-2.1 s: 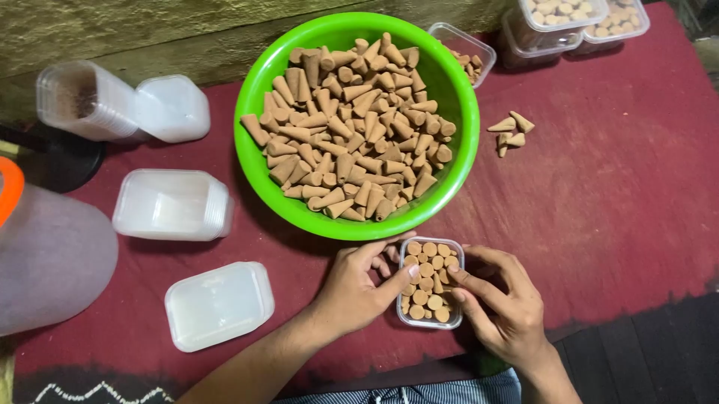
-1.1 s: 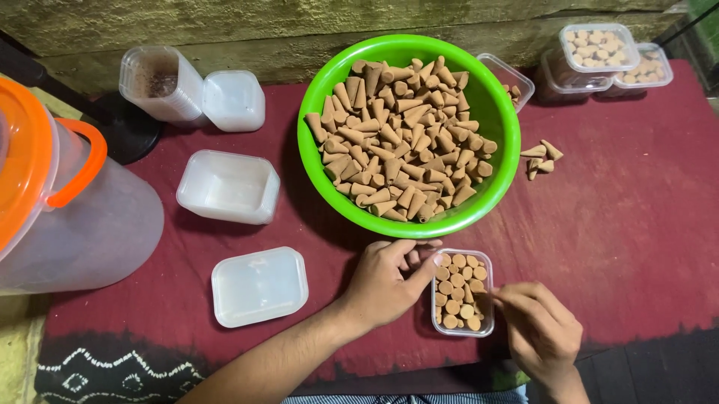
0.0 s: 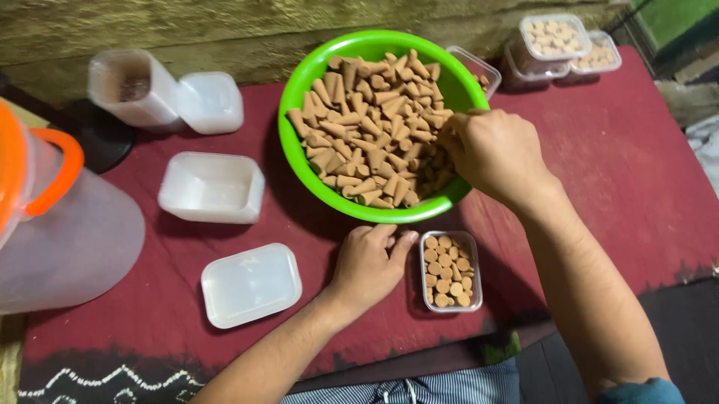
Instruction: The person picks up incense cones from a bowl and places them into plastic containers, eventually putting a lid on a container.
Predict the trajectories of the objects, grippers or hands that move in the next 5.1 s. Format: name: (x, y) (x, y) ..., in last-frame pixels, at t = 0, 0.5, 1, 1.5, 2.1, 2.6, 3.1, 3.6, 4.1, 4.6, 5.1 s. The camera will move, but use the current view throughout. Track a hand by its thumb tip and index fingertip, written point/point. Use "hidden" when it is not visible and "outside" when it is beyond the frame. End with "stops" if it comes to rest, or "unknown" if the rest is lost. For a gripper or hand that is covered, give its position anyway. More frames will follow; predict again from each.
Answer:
brown incense cone: hidden (483, 211) (502, 281) (467, 291) (461, 293) (460, 294) (456, 294) stops
left hand: (414, 240)/(405, 234) (433, 249)/(430, 227) (444, 264)/(445, 229) (451, 291)/(451, 222) (444, 284)/(449, 223) (444, 286)/(448, 226) (443, 285)/(452, 227) (442, 287)/(452, 227) stops
right hand: (453, 145)/(455, 139) (472, 216)/(475, 202) (499, 289)/(514, 278) (467, 301)/(479, 292) (465, 304)/(466, 300) (463, 301)/(471, 302) (466, 303)/(464, 298) (468, 296)/(464, 297) (465, 298)/(467, 299) (464, 298)/(460, 305) (466, 306)/(460, 304)

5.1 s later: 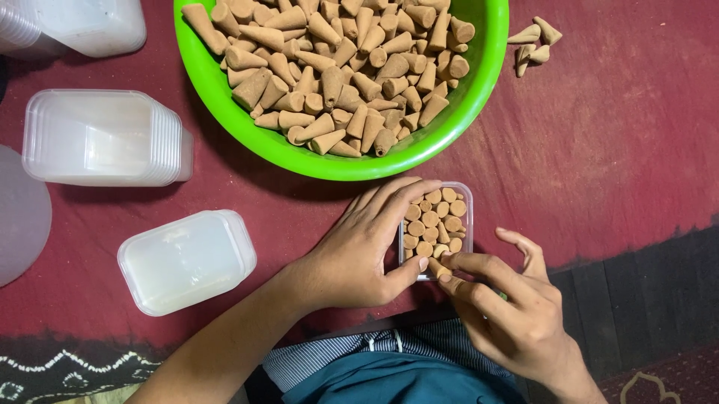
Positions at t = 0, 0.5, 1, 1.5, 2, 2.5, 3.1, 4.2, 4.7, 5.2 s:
clear plastic container filled with cones: (436, 230) (436, 231) (436, 232) (435, 234) (440, 234) (443, 233) (446, 232) (451, 233) (442, 232) (441, 230)
brown incense cone: (438, 268) (432, 268) (439, 271) (467, 163) hidden hidden hidden hidden hidden hidden
left hand: (419, 262)/(437, 185) (421, 263)/(439, 185) (421, 261)/(439, 187) (421, 269)/(430, 173) (423, 265)/(435, 175) (441, 261)/(429, 169) (452, 258)/(439, 185) (473, 209)/(453, 194) (431, 192)/(447, 183) (418, 198)/(438, 181)
right hand: (454, 282)/(445, 282) (456, 280)/(430, 267) (454, 282)/(445, 268) (457, 185)/(483, 178) (503, 56)/(505, 44) outside outside (559, 13)/outside (558, 12)/outside (541, 17)/outside

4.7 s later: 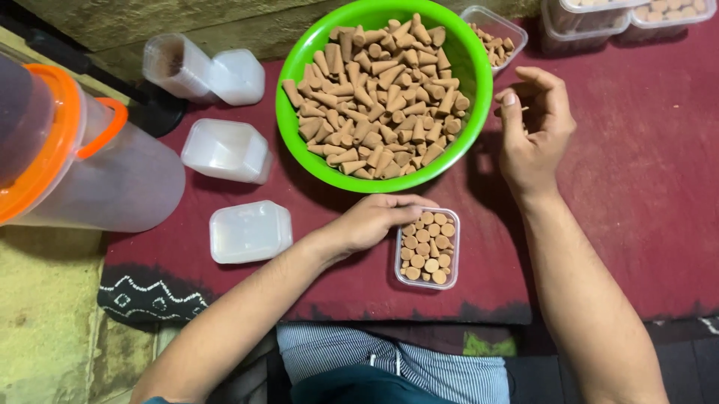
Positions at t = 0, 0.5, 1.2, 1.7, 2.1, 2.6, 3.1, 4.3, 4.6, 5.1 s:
clear plastic container filled with cones: (427, 248) (429, 249) (425, 251) (425, 251) (425, 251) (425, 251) (425, 251) (414, 255) stops
clear plastic lid: (249, 232) (249, 232) (249, 232) (250, 235) (244, 233) (344, 261) (400, 257) (409, 253) stops
left hand: (419, 213)/(437, 210) (412, 218)/(432, 209) (353, 256)/(359, 216) (252, 267)/(245, 204) (243, 261)/(247, 203) (317, 288)/(329, 195) (366, 260)/(390, 185) (393, 277)/(395, 228) stops
right hand: (510, 92)/(519, 73) (502, 95)/(510, 78) (501, 100)/(506, 84) (502, 104)/(506, 90) (495, 103)/(502, 87) (493, 112)/(497, 97) (389, 334)/(376, 256) (393, 267)/(394, 210) (391, 263)/(392, 206) (398, 264)/(409, 207)

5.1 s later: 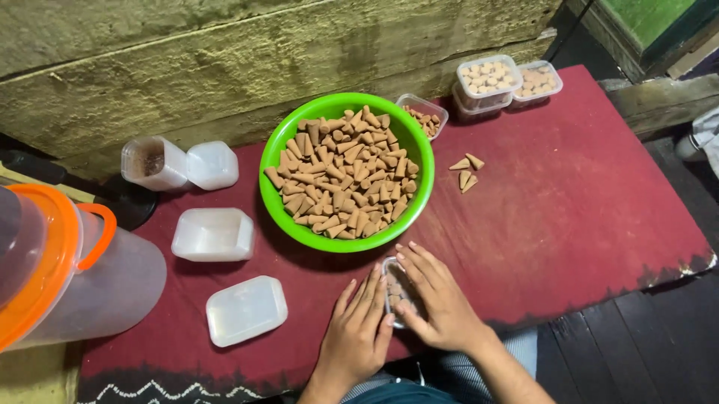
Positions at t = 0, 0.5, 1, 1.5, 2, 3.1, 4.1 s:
clear plastic container filled with cones: (400, 293) (403, 292) (404, 292) (405, 290) (411, 293) (396, 292) (538, 151)
clear plastic lid: (399, 292) (405, 287) (401, 288) (398, 288) (404, 292) (393, 288) (538, 147)
left hand: (390, 317)/(386, 278) (388, 312)/(387, 279) (408, 323)/(387, 279) (397, 313)/(383, 299) (395, 320)/(383, 304) (404, 318)/(370, 270) (395, 302)/(377, 272)
right hand: (395, 305)/(396, 257) (402, 301)/(400, 256) (406, 303)/(404, 264) (398, 303)/(381, 272) (433, 299)/(435, 250) (408, 317)/(403, 271) (529, 167)/(560, 147)

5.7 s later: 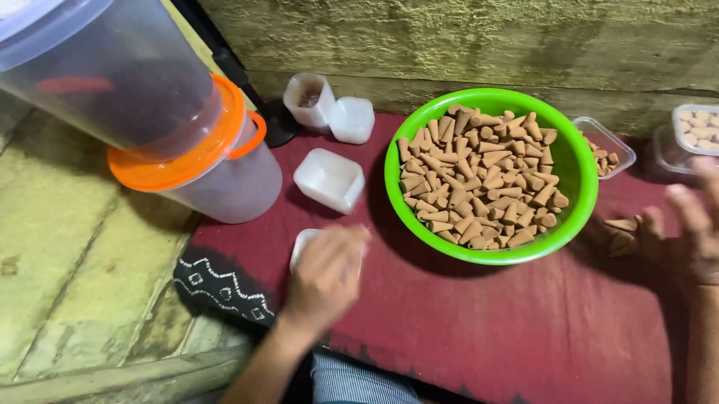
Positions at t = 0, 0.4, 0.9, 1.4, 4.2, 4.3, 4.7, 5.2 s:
empty clear plastic container: (328, 178) (328, 176) (324, 175) (319, 152) (489, 293) (489, 293) (490, 298) (486, 312)
left hand: (360, 244)/(367, 240) (306, 208)/(332, 191) (294, 202)/(324, 182) (324, 178)/(332, 178) unknown
right hand: (650, 212)/(674, 192) (580, 230)/(580, 200) (580, 226)/(585, 200) (585, 224)/(589, 200) (597, 197)/(578, 183) (595, 196)/(582, 182) (606, 199)/(584, 182) (528, 201)/(534, 175)

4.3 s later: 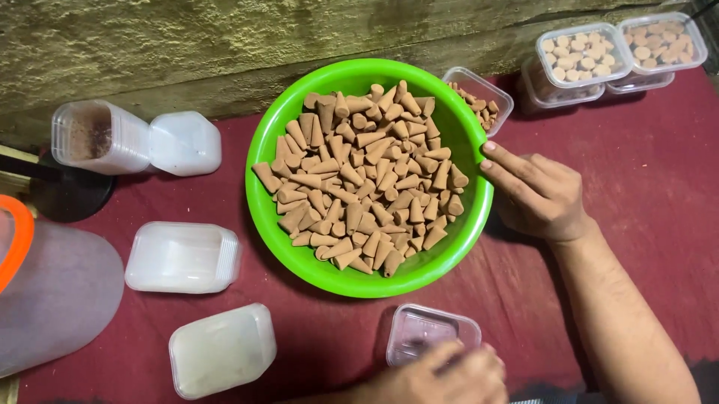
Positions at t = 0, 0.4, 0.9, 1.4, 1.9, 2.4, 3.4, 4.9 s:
small bunch of brown incense cones: hidden hidden hidden hidden (448, 322) (451, 316) (417, 318) (432, 305)
left hand: (491, 400)/(496, 380) (437, 364)/(454, 351) (409, 363)/(441, 328) (412, 362)/(428, 312) (420, 355)/(414, 292) (416, 350)/(417, 289) (420, 349)/(410, 301) (414, 347)/(411, 310)
right hand: (499, 174)/(483, 164) (511, 176)/(485, 162) (437, 204)/(434, 174) (392, 183)/(411, 191) (451, 336)/(438, 315) (461, 333)/(462, 320) (437, 349)/(431, 337) (450, 306)/(469, 316)

